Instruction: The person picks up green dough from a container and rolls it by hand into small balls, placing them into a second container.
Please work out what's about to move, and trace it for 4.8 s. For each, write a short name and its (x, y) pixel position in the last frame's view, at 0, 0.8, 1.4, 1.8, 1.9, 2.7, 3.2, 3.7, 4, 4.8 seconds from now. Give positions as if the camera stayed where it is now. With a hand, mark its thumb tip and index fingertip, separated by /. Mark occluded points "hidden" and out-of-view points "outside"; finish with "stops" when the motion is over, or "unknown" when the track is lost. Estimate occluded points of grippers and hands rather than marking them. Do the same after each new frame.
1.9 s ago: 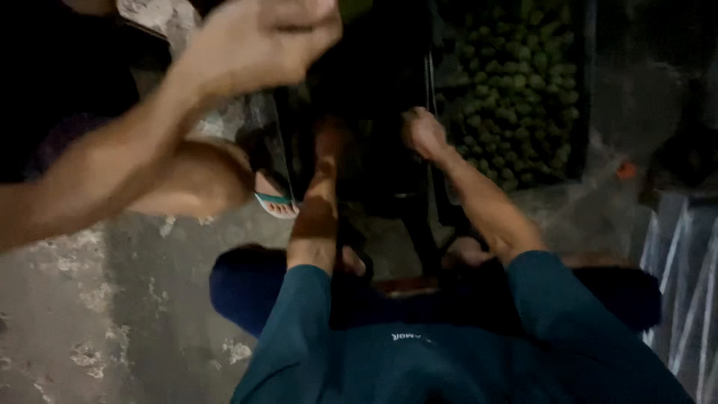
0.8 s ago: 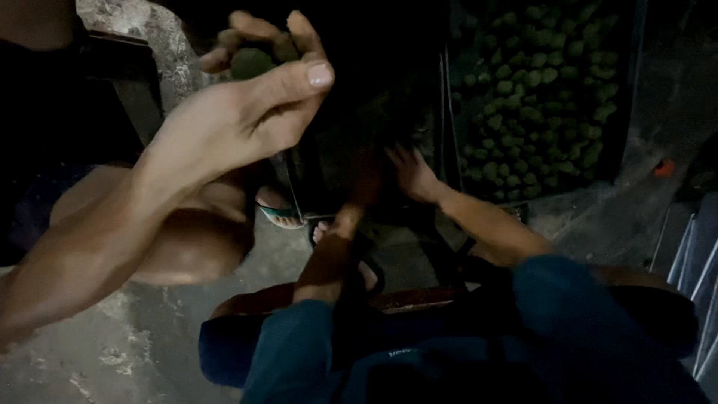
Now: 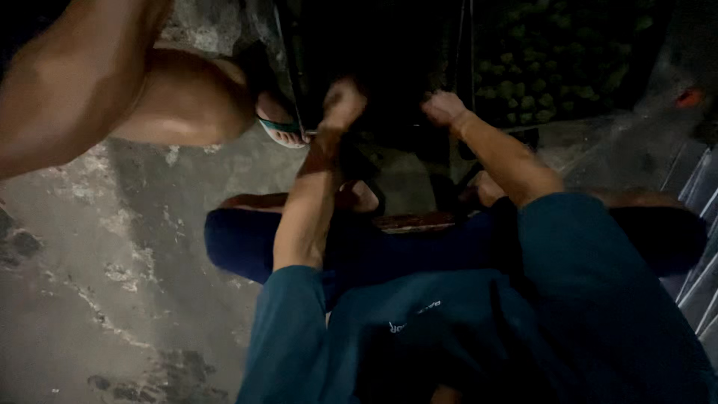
left hand: (365, 80)/(361, 80) (361, 44)/(360, 46) (321, 83)/(322, 79) (333, 85)/(331, 82) (337, 85)/(331, 70) (352, 74)/(356, 63) (373, 24)/(388, 35) outside/(409, 9) outside (420, 7)/outside
right hand: (428, 109)/(428, 107) (417, 98)/(415, 83) (390, 135)/(381, 125) (382, 135)/(376, 121) (389, 138)/(384, 127) (382, 138)/(381, 136) (409, 79)/(417, 37) (432, 40)/(436, 20) (453, 11)/(456, 0) (456, 17)/(465, 10)

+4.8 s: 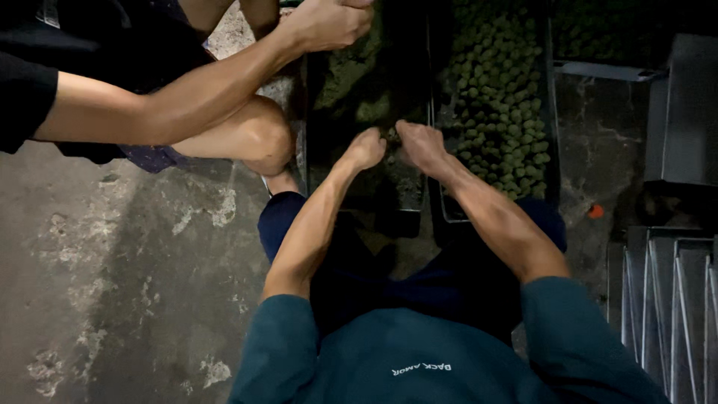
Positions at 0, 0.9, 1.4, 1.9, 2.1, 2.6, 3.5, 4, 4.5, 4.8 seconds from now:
green dough ball: hidden hidden hidden hidden hidden (381, 132) (373, 120) (389, 118) (370, 107) (366, 111)
left hand: (383, 142)/(376, 139) (387, 139)/(388, 137) (382, 133)/(380, 131) (384, 128)/(384, 126) (389, 119)/(382, 131) (389, 121)/(386, 126) (375, 100)/(382, 105) (383, 96)/(392, 106) (366, 91)/(371, 98) (349, 88)/(363, 99)
right hand: (404, 143)/(409, 139) (407, 146)/(407, 136) (408, 143)/(414, 141) (400, 140)/(407, 138) (403, 136)/(401, 136) (401, 131)/(410, 134) (431, 92)/(423, 100) (422, 104)/(418, 108) (436, 99)/(430, 99) (462, 88)/(452, 105)

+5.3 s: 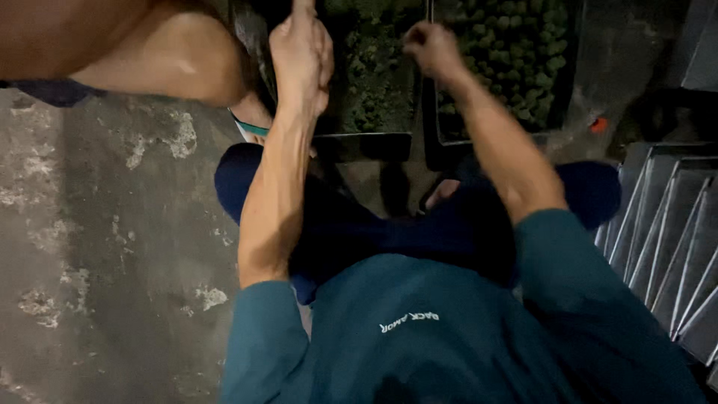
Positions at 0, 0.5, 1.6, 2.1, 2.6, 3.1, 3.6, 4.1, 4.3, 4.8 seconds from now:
green dough ball: (339, 31) (326, 45) (360, 15) (355, 11) (338, 11) (334, 13) (346, 6) (365, 30) (346, 31) (348, 0)
green dough ball: hidden hidden hidden hidden (449, 22) (449, 10) (449, 19) (432, 43) (445, 36) (467, 14)
left hand: outside/(312, 49) (327, 22)/(343, 30) outside/(360, 12) outside outside outside outside outside/(365, 17) (334, 2)/(354, 24) outside
right hand: (414, 32)/(410, 32) (399, 61)/(395, 49) (438, 5)/(440, 29) outside/(442, 17) outside/(444, 4) outside outside (445, 16)/(435, 33) (465, 17)/(444, 28) outside

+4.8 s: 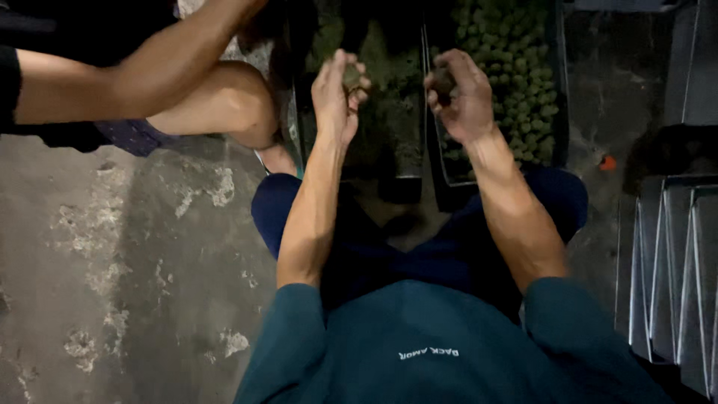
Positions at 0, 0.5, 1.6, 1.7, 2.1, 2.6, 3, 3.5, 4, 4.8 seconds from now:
green dough ball: (443, 82) (434, 80) (472, 131) hidden hidden hidden hidden hidden hidden hidden
left hand: (341, 56)/(355, 61) (334, 48)/(353, 57) (406, 79)/(415, 101) (427, 86)/(425, 88) (395, 71)/(398, 54) (376, 100)/(382, 92) (363, 106)/(360, 114) (367, 89)/(372, 107) (378, 97)/(365, 121) (376, 119)/(381, 122)
right hand: (451, 64)/(439, 68) (438, 60)/(430, 67) (472, 107)/(468, 106) (489, 114)/(490, 110) (410, 116)/(413, 98) (384, 171)/(386, 173) (387, 142)/(388, 127) (383, 123)/(378, 104) (386, 108)/(402, 113) (381, 120)/(397, 123)

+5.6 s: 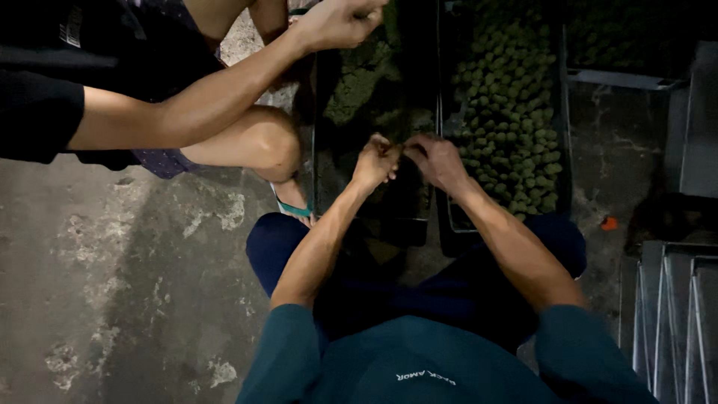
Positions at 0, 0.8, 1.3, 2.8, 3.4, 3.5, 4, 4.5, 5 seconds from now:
green dough ball: (387, 151) hidden hidden hidden (371, 130) (372, 131) (375, 135) (371, 128) (379, 131)
green dough ball: hidden hidden hidden hidden (437, 143) (436, 143) (432, 144) (441, 123) (428, 135)
left hand: (397, 148)/(395, 148) (386, 138)/(391, 153) (390, 130)/(389, 152) (381, 127)/(385, 143) (359, 103)/(375, 119) (365, 97)/(374, 124) (370, 107)/(382, 123) (365, 105)/(380, 116) (370, 108)/(385, 116)
right hand: (407, 151)/(407, 142) (409, 143)/(413, 150) (419, 130)/(423, 150) (411, 143)/(421, 146) (438, 110)/(433, 134) (429, 109)/(432, 139) (437, 115)/(429, 135) (441, 106)/(430, 117) (429, 121)/(423, 125)

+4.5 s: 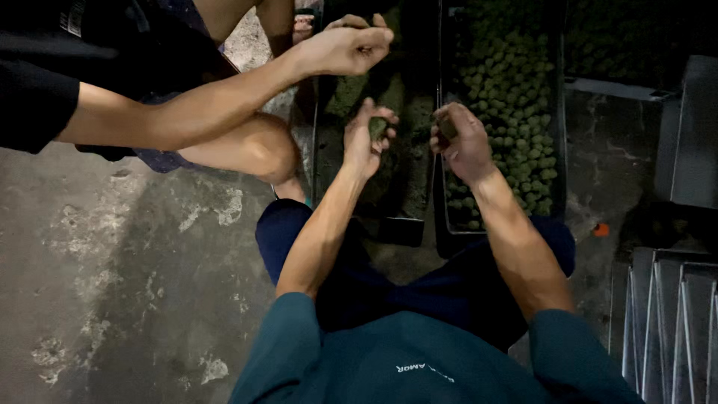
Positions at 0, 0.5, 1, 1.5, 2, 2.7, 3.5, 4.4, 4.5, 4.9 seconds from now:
green dough ball: (447, 127) (433, 138) (421, 136) (427, 142) (430, 142) (434, 141) hidden hidden hidden hidden
left hand: (372, 105)/(386, 117) (377, 108)/(391, 116) (372, 105)/(389, 115) (366, 99)/(380, 117) (362, 102)/(373, 124) (367, 104)/(384, 117) (469, 126)/(484, 111) (376, 136)/(385, 132) (379, 139)/(388, 135) (383, 140)/(390, 134)
right hand: (448, 109)/(436, 119) (435, 123)/(428, 128) (427, 120)/(422, 129) (430, 116)/(428, 137) (431, 122)/(429, 146) (441, 125)/(433, 135) (479, 154)/(486, 131) (356, 210)/(352, 199) (364, 216)/(360, 210) (406, 204)/(407, 205)

